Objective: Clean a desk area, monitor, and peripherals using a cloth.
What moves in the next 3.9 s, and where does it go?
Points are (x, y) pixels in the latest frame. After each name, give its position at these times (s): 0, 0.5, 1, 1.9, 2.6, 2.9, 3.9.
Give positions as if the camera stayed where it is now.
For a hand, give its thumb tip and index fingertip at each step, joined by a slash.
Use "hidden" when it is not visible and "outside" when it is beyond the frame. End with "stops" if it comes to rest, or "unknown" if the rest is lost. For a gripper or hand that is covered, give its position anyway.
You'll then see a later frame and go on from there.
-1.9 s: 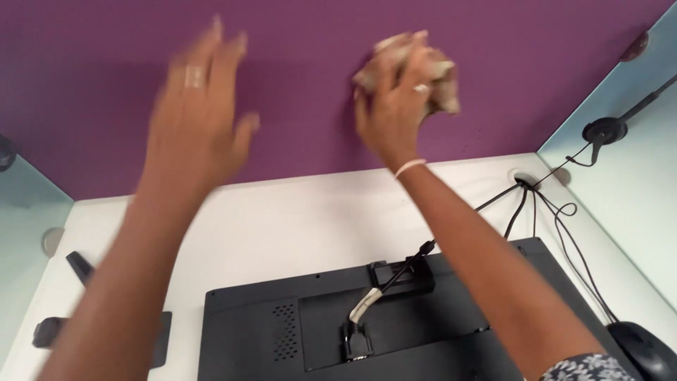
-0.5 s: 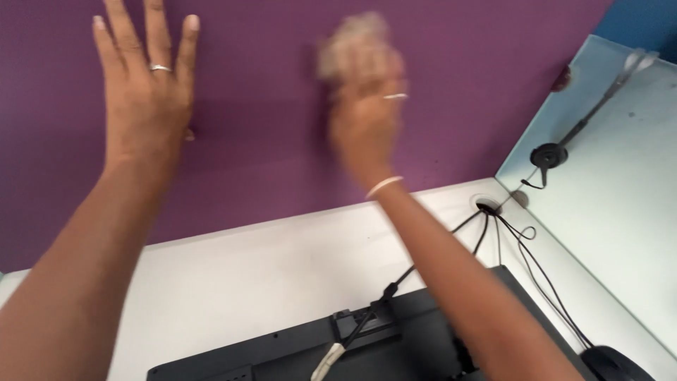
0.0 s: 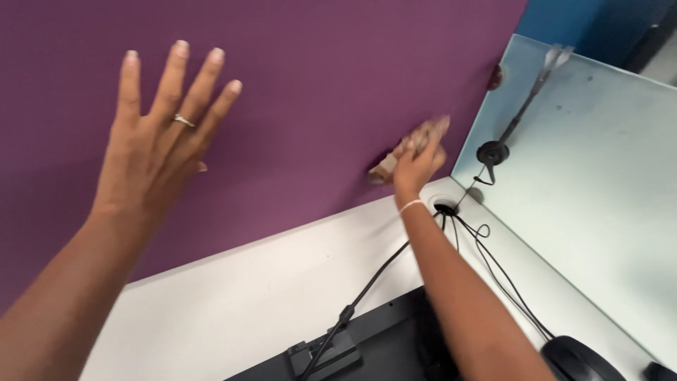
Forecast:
brown and beige patterned cloth: (404, 155) (431, 130) (458, 73) (423, 159) (383, 219) (406, 214) (247, 288)
left hand: (203, 168)/(232, 88) (220, 142)/(284, 88) (245, 169)/(283, 92) (248, 168)/(284, 92) (248, 171)/(281, 96) (236, 181)/(263, 127) outside
right hand: (412, 143)/(441, 122) (441, 116)/(471, 93) (465, 64)/(504, 25) (446, 139)/(463, 134) (389, 213)/(391, 209) (401, 207)/(407, 197) (266, 279)/(245, 245)

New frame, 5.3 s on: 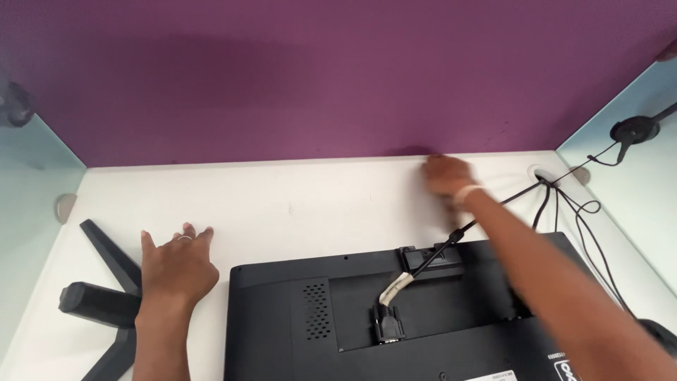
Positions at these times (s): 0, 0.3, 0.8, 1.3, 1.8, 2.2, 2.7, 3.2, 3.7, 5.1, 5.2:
brown and beige patterned cloth: (444, 193) (309, 195) (457, 192) (294, 201) (503, 201) (391, 216) (446, 196) (268, 220) (370, 190) (306, 196) (259, 205)
black V-shaped monitor stand: (125, 307) (125, 307) (125, 307) (125, 307) (125, 307) (125, 307) (125, 307) (125, 307) (125, 307) outside outside
left hand: (188, 262)/(205, 233) (189, 258)/(206, 229) (189, 259)/(205, 228) (194, 260)/(209, 227) (197, 265)/(213, 233) (200, 259)/(215, 225) (189, 259)/(204, 226) (187, 255)/(201, 225) (184, 257)/(199, 224) outside outside
right hand: (437, 179)/(439, 179) (308, 185)/(303, 171) (439, 172)/(442, 175) (282, 197)/(258, 167) (488, 192)/(492, 171) (385, 223)/(365, 179) (433, 194)/(439, 161) (257, 216)/(253, 179) (359, 181)/(363, 171) (296, 187)/(291, 142) (250, 197)/(247, 164)

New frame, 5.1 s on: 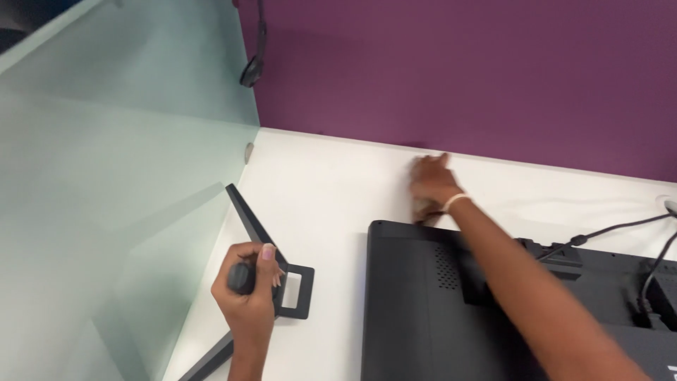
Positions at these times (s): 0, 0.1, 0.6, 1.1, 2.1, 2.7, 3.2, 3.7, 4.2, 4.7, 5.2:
brown and beige patterned cloth: (424, 201) (385, 199) (453, 197) (328, 180) (273, 138) (304, 149) (351, 160) (308, 211) (287, 246) (301, 176) (257, 183)
black V-shaped monitor stand: (270, 286) (271, 295) (263, 340) (266, 340) (261, 282) (274, 291) (256, 317) outside outside (274, 361) (259, 370)
left hand: (269, 247)/(271, 256) (271, 262)/(275, 274) (269, 305)/(268, 313) (277, 313)/(277, 311) (271, 239)/(277, 245) (284, 244)/(293, 254) (270, 272)/(269, 301) (255, 328)/(253, 363) (280, 335)/(277, 366) (305, 331)/(293, 358) (284, 330)/(275, 360)
right hand: (419, 191)/(422, 155) (382, 190)/(381, 165) (440, 168)/(449, 177) (311, 173)/(304, 149) (282, 149)/(259, 125) (313, 166)/(298, 143) (354, 174)/(343, 159) (313, 216)/(301, 216) (291, 232)/(288, 226) (299, 175)/(303, 151) (282, 209)/(250, 192)

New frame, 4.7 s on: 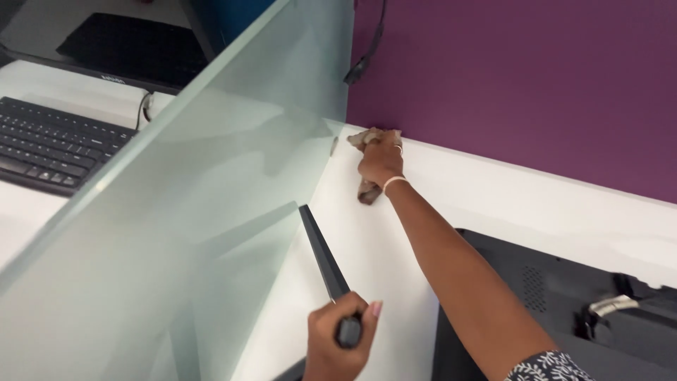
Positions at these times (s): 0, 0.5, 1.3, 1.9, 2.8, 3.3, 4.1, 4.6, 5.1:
brown and beige patterned cloth: (368, 165) (332, 164) (266, 324) (342, 286) (447, 255) (445, 248) (423, 272) (425, 294) (407, 266)
black V-shaped monitor stand: (345, 323) (327, 324) outside (291, 345) (361, 190) (355, 190) (369, 195) stops
left hand: (375, 301)/(361, 324) (357, 297)/(345, 322) outside (357, 376)/outside (404, 152)/(393, 171) (383, 158)/(359, 152) (366, 280)/(373, 262) (423, 298)/(420, 254) (404, 286)/(411, 261)
right hand: (367, 163)/(374, 141) (351, 192)/(323, 171) (287, 350)/(278, 330) (340, 317)/(326, 298) (482, 238)/(467, 223) (480, 239)/(463, 220) (482, 239)/(478, 230) (479, 246)/(457, 240) (458, 248)/(458, 228)

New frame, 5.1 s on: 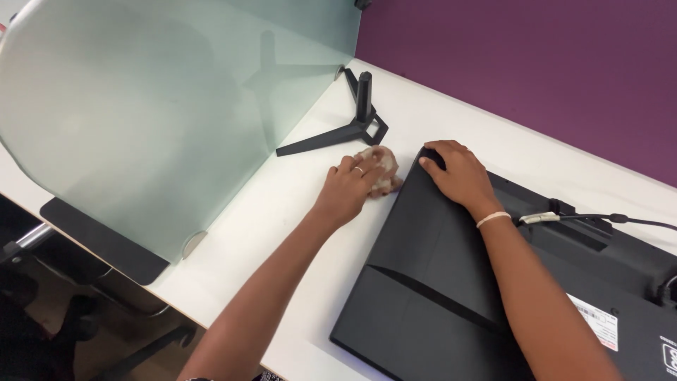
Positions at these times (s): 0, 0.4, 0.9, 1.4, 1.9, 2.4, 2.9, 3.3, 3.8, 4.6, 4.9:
brown and beige patterned cloth: (377, 171) (315, 248) (359, 227) (298, 219) (293, 228) (147, 368) (315, 216) (267, 328) (305, 206) (319, 306) outside
left hand: (371, 188)/(380, 168) (299, 231)/(337, 239) (347, 231)/(371, 227) (259, 214)/(295, 211) (263, 228)/(294, 224) (136, 364)/(158, 371) (306, 227)/(318, 189) (260, 345)/(293, 331) (299, 205)/(300, 185) (308, 308)/(343, 302) outside

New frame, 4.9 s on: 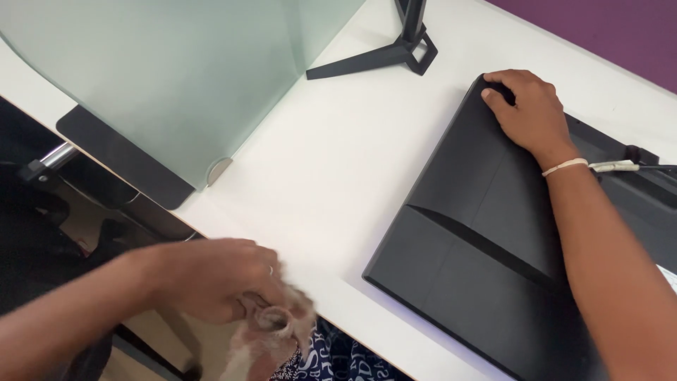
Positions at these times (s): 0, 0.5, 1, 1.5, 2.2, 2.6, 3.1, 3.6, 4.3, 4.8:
brown and beige patterned cloth: (270, 330) (414, 130) (289, 278) (320, 175) (311, 116) (206, 218) (236, 287) (284, 175) (438, 181) (439, 134)
left hand: (266, 312)/(299, 322) (395, 131)/(427, 108) (267, 268)/(314, 275) (314, 152)/(342, 129) outside outside outside outside (435, 76)/(439, 77) (392, 56)/(409, 56)
right hand: (484, 93)/(487, 77) (491, 90)/(493, 72) (484, 92)/(485, 75) (375, 108)/(371, 87) (274, 144)/(293, 99) (208, 254)/(184, 231) (231, 265)/(215, 269) (272, 222)/(272, 186) (459, 216)/(445, 181) (435, 170)/(429, 140)

